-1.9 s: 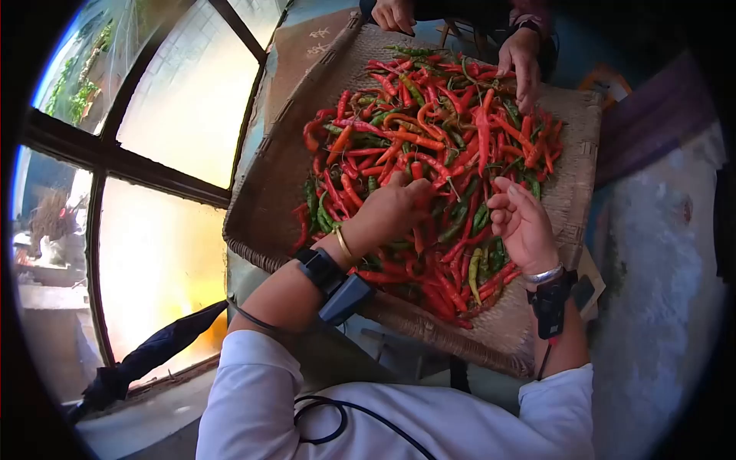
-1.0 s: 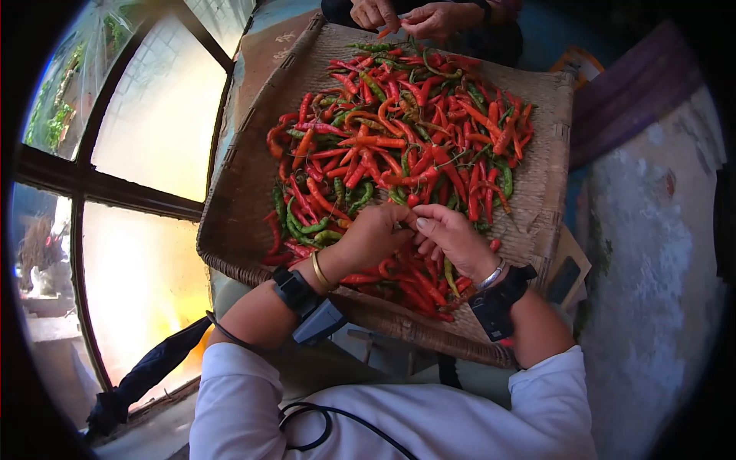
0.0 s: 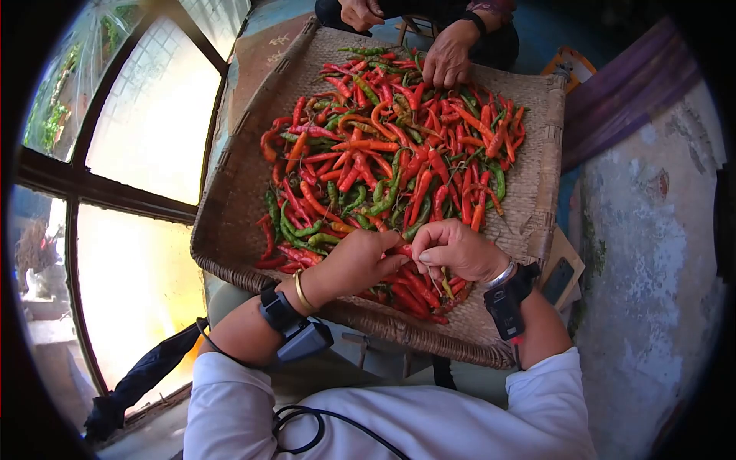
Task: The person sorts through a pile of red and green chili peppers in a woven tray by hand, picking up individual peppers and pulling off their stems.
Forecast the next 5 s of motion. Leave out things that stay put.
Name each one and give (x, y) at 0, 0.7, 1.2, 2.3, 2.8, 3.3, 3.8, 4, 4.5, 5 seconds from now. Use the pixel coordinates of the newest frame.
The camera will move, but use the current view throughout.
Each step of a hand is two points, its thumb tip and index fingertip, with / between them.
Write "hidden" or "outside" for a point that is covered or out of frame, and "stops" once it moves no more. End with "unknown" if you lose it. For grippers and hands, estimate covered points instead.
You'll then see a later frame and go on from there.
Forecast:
plump red chili pepper: hidden hidden hidden hidden (403, 260) (414, 236) hidden hidden hidden hidden
long light green chili pepper: hidden hidden hidden hidden hidden hidden hidden hidden (385, 271) (439, 222)
left hand: (402, 262)/(399, 252) (403, 265)/(402, 259) (411, 257)/(410, 245) (372, 261)/(370, 253) (383, 264)/(372, 256) (363, 217)/(361, 207) (344, 250)/(345, 240) (347, 252)/(343, 245) (400, 248)/(402, 216) (409, 241)/(411, 245)
right hand: (421, 256)/(417, 258) (431, 231)/(432, 198) (416, 241)/(413, 230) (429, 225)/(422, 215) (407, 274)/(399, 252) (428, 252)/(430, 247) (441, 208)/(431, 202) (422, 229)/(412, 225) (399, 267)/(393, 240) (418, 234)/(412, 237)

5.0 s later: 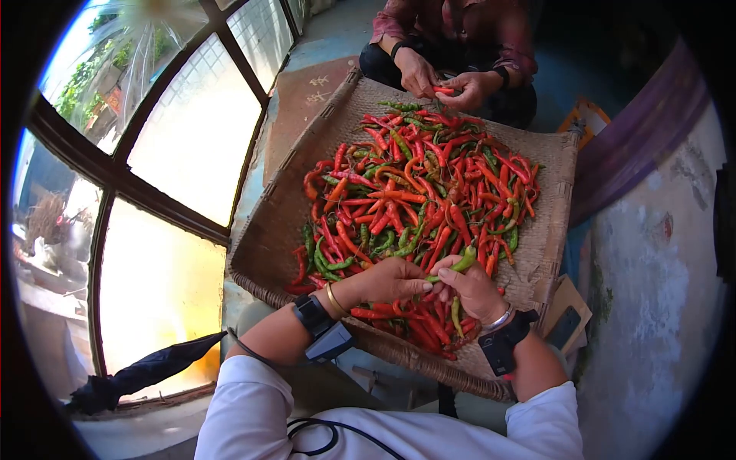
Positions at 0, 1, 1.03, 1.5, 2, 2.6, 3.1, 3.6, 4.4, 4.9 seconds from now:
long light green chili pepper: (457, 266) (494, 209) stops
thin green chili pepper: hidden (419, 247) (419, 247) (440, 257) hidden hidden hidden hidden hidden hidden
straight red chili pepper: hidden hidden hidden hidden hidden (429, 283) (506, 193) (504, 171) (504, 171) hidden
tapered orange chili pepper: hidden hidden hidden hidden hidden (494, 257) (494, 257) (485, 286) (477, 227) (512, 170)
left hand: (430, 280)/(431, 284) (403, 271)/(400, 262) (405, 272)/(401, 263) (424, 303)/(423, 289) (402, 291)/(394, 278) (429, 293)/(428, 275) (425, 299)/(420, 295) (421, 301)/(418, 296) (429, 307)/(424, 305) (430, 295)/(430, 272)
right hand: (439, 275)/(432, 277) (441, 269)/(432, 265) (439, 269)/(431, 266) (433, 273)/(429, 280) (459, 255)/(458, 234) (440, 279)/(434, 268) (529, 211)/(517, 205) (480, 276)/(484, 270) (496, 233)/(494, 210) (454, 260)/(444, 243)

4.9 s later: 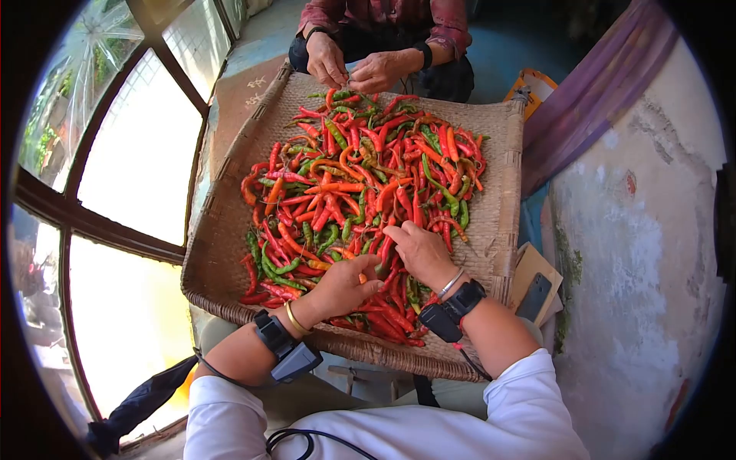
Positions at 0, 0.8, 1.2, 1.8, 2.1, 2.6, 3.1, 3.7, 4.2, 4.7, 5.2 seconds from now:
slim red chili pepper: (386, 248) (377, 267) (405, 230) hidden hidden hidden hidden hidden hidden hidden hidden
curved orange-red chili pepper: (388, 191) (388, 191) (388, 191) (389, 216) (374, 216) (374, 216) (374, 216) (374, 216) hidden hidden hidden
short orange-red chili pepper: hidden hidden hidden hidden (378, 248) (375, 245) (385, 258) (453, 185) hidden hidden hidden
dark green chili pepper: hidden hidden hidden hidden (383, 282) (404, 258) hidden hidden hidden hidden hidden
long curved orange chili pepper: hidden hidden hidden hidden hidden hidden hidden (353, 255) (372, 230) (399, 258) hidden
left hand: (380, 286)/(377, 262) (383, 277)/(381, 256) (374, 264)/(380, 261) (377, 257)/(375, 242) (381, 274)/(381, 275) (376, 258)/(380, 270) (379, 270)/(388, 267) (359, 257)/(361, 249) (356, 252)/(355, 237) (363, 278)/(364, 266) (351, 279)/(351, 264)
right hand: (402, 245)/(388, 230) (386, 276)/(390, 271) (419, 237)/(418, 231) (395, 238)/(394, 228) (388, 249)/(381, 250) (416, 230)/(412, 228) (393, 244)/(392, 251) (482, 188)/(471, 186) (409, 232)/(398, 234) (414, 224)/(409, 237) (428, 214)/(413, 216)

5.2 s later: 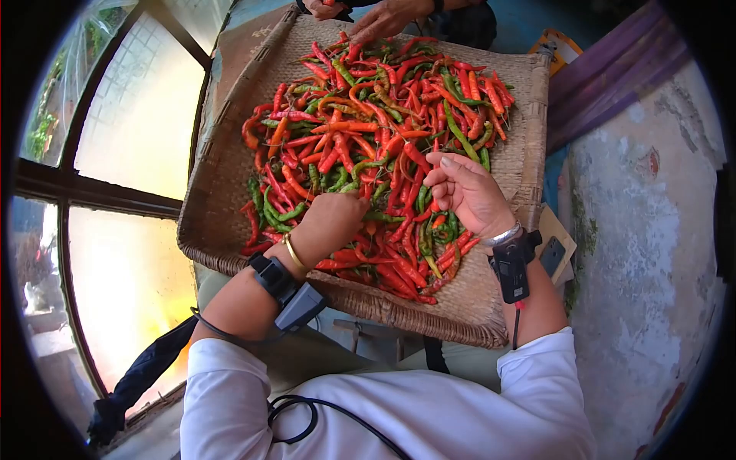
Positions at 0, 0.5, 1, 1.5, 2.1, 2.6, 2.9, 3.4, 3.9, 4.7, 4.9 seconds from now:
wrinkled green chili pepper: hidden (375, 198) (390, 203) (474, 106) hidden hidden hidden hidden hidden hidden hidden
small orange chili pepper: hidden hidden (370, 221) hidden hidden (389, 211) (391, 217) hidden hidden hidden hidden
orange-red chili pepper: hidden hidden hidden hidden hidden hidden hidden hidden hidden (394, 204) (407, 197)
left hand: (360, 227)/(360, 210) (379, 202)/(378, 199) (358, 176)/(360, 180) (361, 229)/(371, 228) (371, 231)/(382, 224) (389, 224)/(394, 178) (393, 234)/(397, 186) (363, 191)/(362, 169) (358, 138)/(359, 126) (402, 221)/(383, 214) (389, 220)/(372, 212)
right hand: (449, 156)/(432, 158) (401, 217)/(387, 194) (410, 206)/(403, 200) (465, 152)/(452, 149) (411, 199)/(404, 194) (396, 216)/(391, 201) (396, 208)/(394, 211) (470, 146)/(459, 140) (433, 178)/(419, 175) (403, 201)/(401, 201) (435, 175)/(433, 179)

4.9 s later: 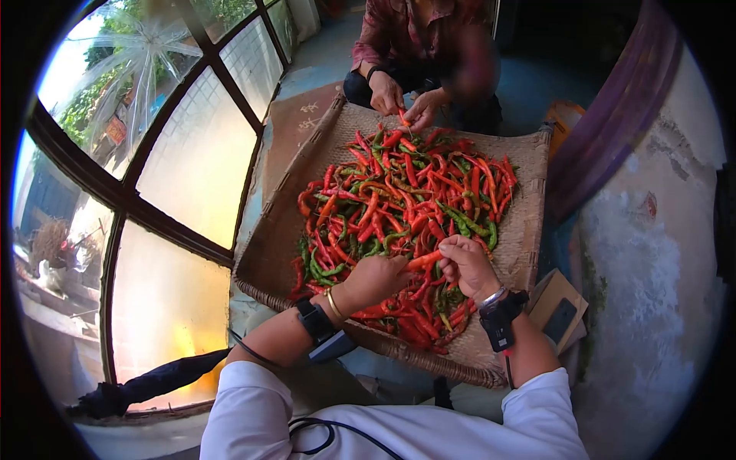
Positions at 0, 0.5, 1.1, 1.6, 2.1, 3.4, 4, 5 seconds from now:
left hand: (409, 277)/(397, 271) (347, 201)/(344, 177) (349, 227)/(346, 209) (395, 287)/(381, 273) (404, 290)/(389, 281) (382, 231)/(385, 236) (369, 253)/(372, 233) (385, 236)/(393, 234)
right hand: (444, 244)/(443, 247) (457, 232)/(445, 230) (446, 240)/(437, 239) (419, 269)/(412, 264) (413, 275)/(410, 273) (421, 266)/(416, 269) (433, 249)/(424, 250) (436, 246)/(433, 252)

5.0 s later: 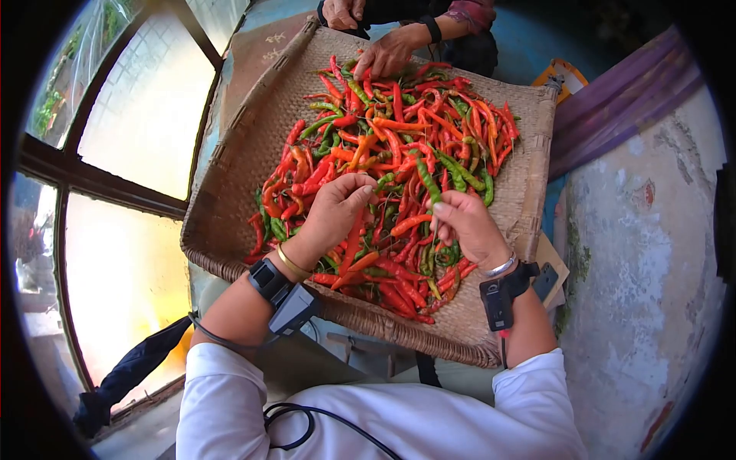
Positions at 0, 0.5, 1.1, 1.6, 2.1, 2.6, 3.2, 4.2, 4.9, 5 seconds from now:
bright green chili pepper: (428, 181) (454, 123) (454, 123) (454, 123) (454, 123) (454, 123) (454, 123) hidden hidden hidden
long orange-red chili pepper: (353, 238) (385, 243) (439, 196) hidden hidden hidden hidden hidden hidden hidden
dark red chili pepper: hidden hidden hidden hidden (383, 239) (397, 232) hidden hidden hidden hidden
left hand: (369, 187)/(378, 185) (395, 217)/(410, 198) (398, 236)/(405, 228) (308, 192)/(309, 188) (382, 225)/(383, 229) (383, 219)/(386, 216) (373, 251)/(374, 240) (393, 244)/(387, 235) (376, 265)/(376, 256) (377, 264)/(378, 256)
right hand: (435, 205)/(430, 210) (391, 235)/(386, 236) (472, 179)/(463, 181) (451, 191)/(435, 189) (391, 243)/(385, 229) (402, 238)/(399, 235) (425, 213)/(411, 215) (420, 206)/(417, 214) (413, 219)/(405, 216) (408, 230)/(403, 228)

